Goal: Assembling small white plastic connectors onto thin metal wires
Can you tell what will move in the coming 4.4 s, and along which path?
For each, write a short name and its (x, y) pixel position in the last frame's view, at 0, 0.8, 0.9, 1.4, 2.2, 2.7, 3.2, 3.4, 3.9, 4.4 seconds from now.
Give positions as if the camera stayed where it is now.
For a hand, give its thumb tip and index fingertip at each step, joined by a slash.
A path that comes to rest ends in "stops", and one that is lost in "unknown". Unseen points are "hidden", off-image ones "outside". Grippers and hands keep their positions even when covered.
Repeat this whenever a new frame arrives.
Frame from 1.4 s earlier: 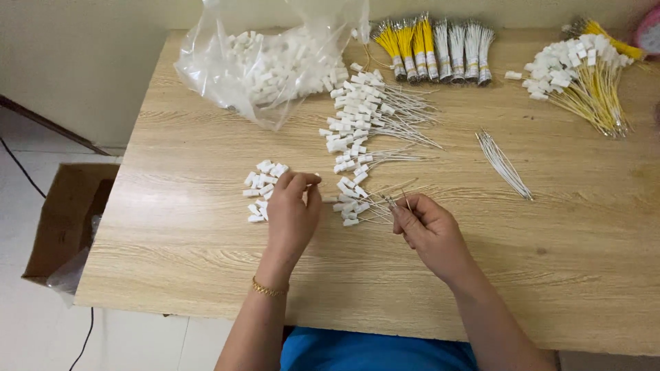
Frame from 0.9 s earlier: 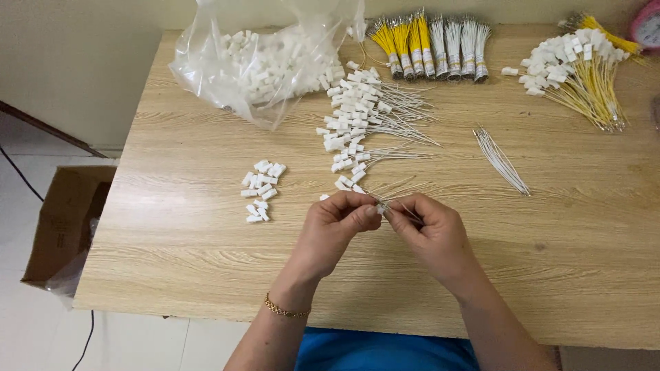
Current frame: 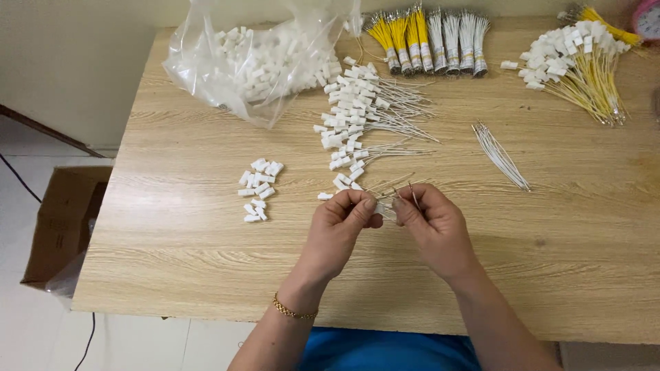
bunch of thin white wires: (406, 202) (405, 206) (402, 207) (400, 211) (417, 206) (405, 213) (396, 211) (396, 210) (400, 197) (403, 186)
small white plastic connector: hidden (369, 207) (371, 208) (372, 212) (358, 200) (365, 205) (372, 207) (374, 206) (363, 206) (352, 205)
left hand: (372, 200)/(374, 204) (360, 206)/(368, 199) (361, 208)/(368, 200) (361, 208)/(369, 203) (347, 198)/(354, 192) (354, 202)/(360, 197) (362, 203)/(367, 198) (363, 202)/(368, 195) (354, 190)/(352, 179) (268, 194)/(265, 194)
right hand: (398, 201)/(395, 201) (393, 209)/(393, 208) (391, 211)/(393, 210) (393, 214)/(387, 216) (406, 208)/(403, 206) (394, 211)/(393, 210) (388, 210)/(387, 209) (388, 211)/(386, 209) (444, 170)/(432, 175) (404, 199)/(403, 190)

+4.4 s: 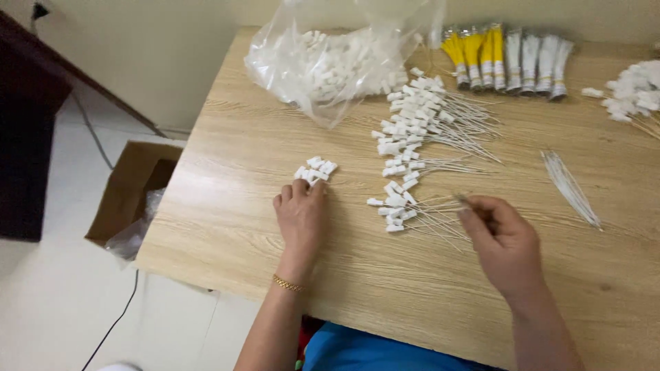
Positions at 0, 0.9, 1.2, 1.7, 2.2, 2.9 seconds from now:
bunch of thin white wires: (466, 203) (462, 230) (465, 221) (465, 224) (458, 231) (448, 234)
left hand: (324, 191)/(321, 190) (435, 214)/(437, 207) (431, 213)/(436, 210) (417, 202)/(426, 197) (410, 198)/(417, 202) (414, 202)/(417, 202)
right hand: (466, 216)/(465, 207) (451, 231)/(449, 225) (457, 222)/(455, 218) (448, 223)/(448, 220) (445, 231)/(447, 225) (442, 230)/(441, 221)

